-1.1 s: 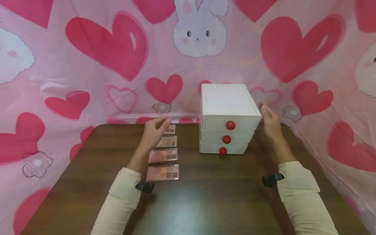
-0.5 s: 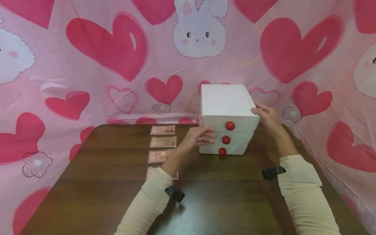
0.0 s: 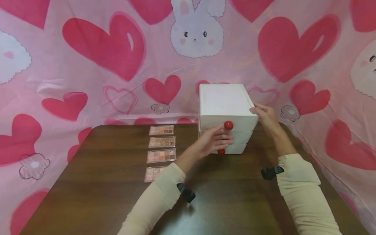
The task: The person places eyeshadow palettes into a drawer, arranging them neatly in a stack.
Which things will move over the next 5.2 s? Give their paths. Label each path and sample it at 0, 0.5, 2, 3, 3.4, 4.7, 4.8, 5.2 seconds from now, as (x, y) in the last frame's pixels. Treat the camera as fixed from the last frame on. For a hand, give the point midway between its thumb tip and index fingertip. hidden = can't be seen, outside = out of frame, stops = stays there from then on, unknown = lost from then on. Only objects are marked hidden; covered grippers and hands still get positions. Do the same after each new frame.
white drawer with red knob: (229, 123) (229, 123) (230, 125) (232, 129) (233, 131) (235, 136) stops
left hand: (228, 129) (233, 124) (236, 129) (238, 138) (239, 144) (243, 156) (243, 157) (240, 160)

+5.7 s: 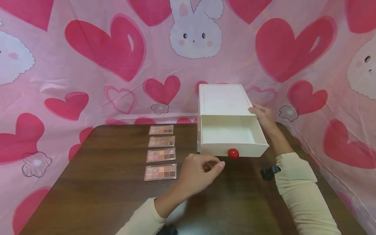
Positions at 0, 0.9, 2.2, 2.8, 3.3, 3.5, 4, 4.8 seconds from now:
left hand: (224, 166) (156, 123) (154, 129) (156, 129) (155, 130) (156, 130) (155, 129) (158, 124)

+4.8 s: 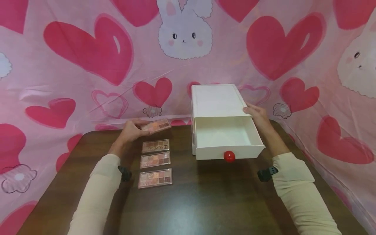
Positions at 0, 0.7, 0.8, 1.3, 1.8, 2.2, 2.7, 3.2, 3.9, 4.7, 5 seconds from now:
peach and brown eyeshadow palette: (156, 127) (159, 124) (160, 123) (167, 122) (177, 124) (196, 127) (217, 132) (227, 135) (229, 139) stops
left hand: (150, 128) (152, 126) (152, 125) (159, 124) (170, 126) (188, 128) (210, 133) (222, 136) (229, 142) (222, 137) (215, 135)

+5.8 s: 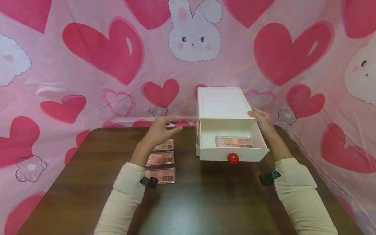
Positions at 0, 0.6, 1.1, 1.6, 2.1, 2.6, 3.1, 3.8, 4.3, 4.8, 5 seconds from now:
beige eyeshadow palette with lettering: (161, 145) (161, 145) (161, 145) (160, 145) (160, 145) (161, 145) (160, 142) (166, 133) (172, 130) (183, 128) (194, 129)
left hand: (182, 125) (153, 137) (148, 147) (152, 147) (153, 148) (154, 147) (153, 144) (158, 137) (159, 134) (166, 131) (177, 132)

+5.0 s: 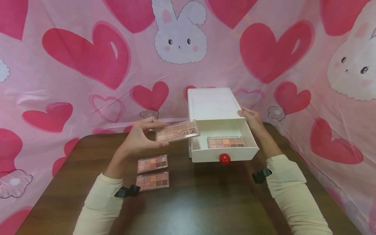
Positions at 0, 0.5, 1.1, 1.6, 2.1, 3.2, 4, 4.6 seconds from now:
beige eyeshadow palette with lettering: (177, 132) (198, 131) (213, 134) (220, 136) (223, 138) (226, 139) stops
left hand: (167, 135) (188, 134) (202, 135) (211, 136) (218, 140) (215, 140) (200, 134) (157, 139)

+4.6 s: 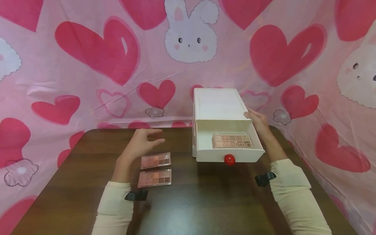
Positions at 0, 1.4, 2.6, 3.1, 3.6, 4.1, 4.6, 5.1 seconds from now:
pink eyeshadow palette: (156, 160) (156, 160) (156, 157) (159, 153) (162, 148) (167, 142) (173, 137) (191, 134)
left hand: (162, 137) (149, 164) (148, 160) (151, 156) (154, 150) (156, 144) (162, 139) (181, 134)

